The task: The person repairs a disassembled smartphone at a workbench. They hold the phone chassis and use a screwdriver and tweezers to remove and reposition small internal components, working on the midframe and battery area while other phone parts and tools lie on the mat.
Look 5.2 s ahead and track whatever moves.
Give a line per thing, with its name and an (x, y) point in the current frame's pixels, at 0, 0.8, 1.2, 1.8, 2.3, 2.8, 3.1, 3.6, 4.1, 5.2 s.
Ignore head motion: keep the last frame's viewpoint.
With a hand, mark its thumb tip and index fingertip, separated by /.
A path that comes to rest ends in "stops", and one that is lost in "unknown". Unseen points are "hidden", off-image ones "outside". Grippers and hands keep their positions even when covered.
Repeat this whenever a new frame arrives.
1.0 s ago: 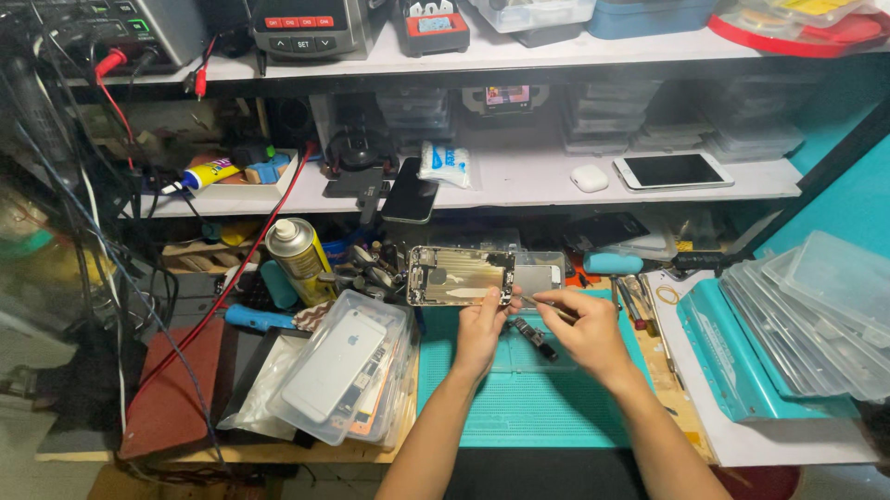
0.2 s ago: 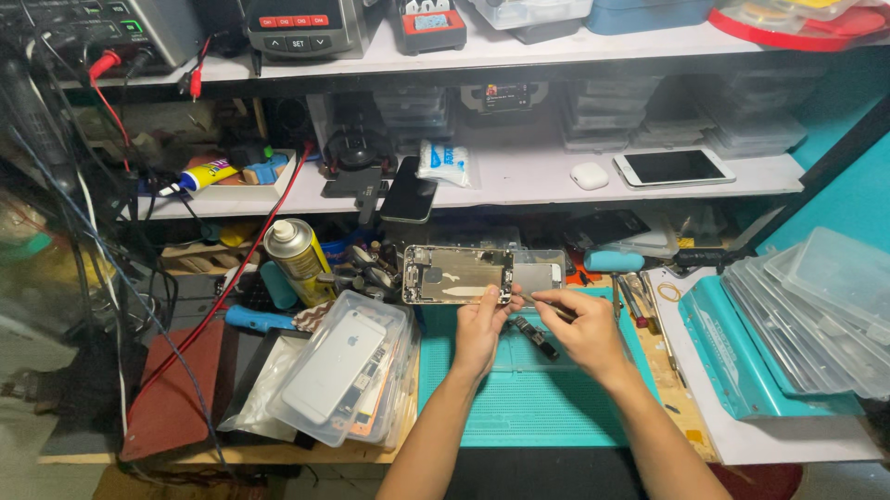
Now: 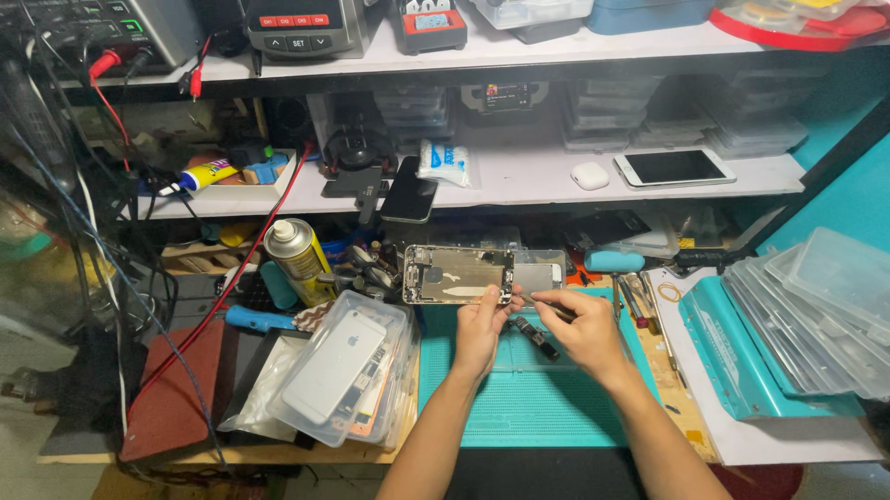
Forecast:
open metal phone chassis: (458, 275) (475, 291) (470, 293) (475, 297) (471, 296) (468, 296) (467, 295) (450, 292) (441, 294) (443, 297)
thin precision screwdriver: (551, 307) (542, 304) (544, 305) (546, 306) (545, 306) (541, 306) (549, 307) (571, 311) (568, 300) (542, 302)
left hand: (492, 283)/(515, 283) (502, 290)/(516, 301) (497, 290)/(516, 289) (499, 295)/(517, 291) (496, 293)/(516, 288) (493, 292)/(514, 283) (491, 290)/(512, 280) (485, 285)/(498, 279) (474, 283)/(486, 267) (480, 287)/(500, 281)
right hand: (540, 307)/(537, 295) (537, 301)/(537, 301) (531, 304)/(530, 297) (536, 303)/(533, 301) (535, 304)/(531, 304) (535, 304)/(530, 304) (540, 309)/(537, 300) (558, 312)/(556, 304) (548, 304)/(545, 301) (538, 303)/(537, 297)

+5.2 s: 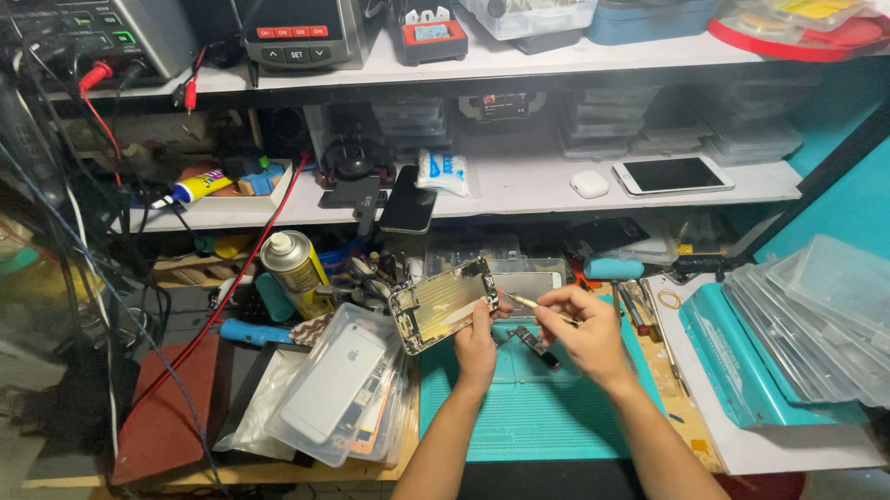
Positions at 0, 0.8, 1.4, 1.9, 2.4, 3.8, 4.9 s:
open metal phone chassis: (444, 306) (449, 307) (452, 308) (456, 307) (471, 313) (470, 303) (464, 302)
left hand: (481, 296)/(501, 288) (486, 299)/(507, 291) (489, 301)/(508, 293) (491, 300)/(509, 292) (497, 308)/(513, 299) (496, 306)/(511, 299) (487, 304)/(508, 291)

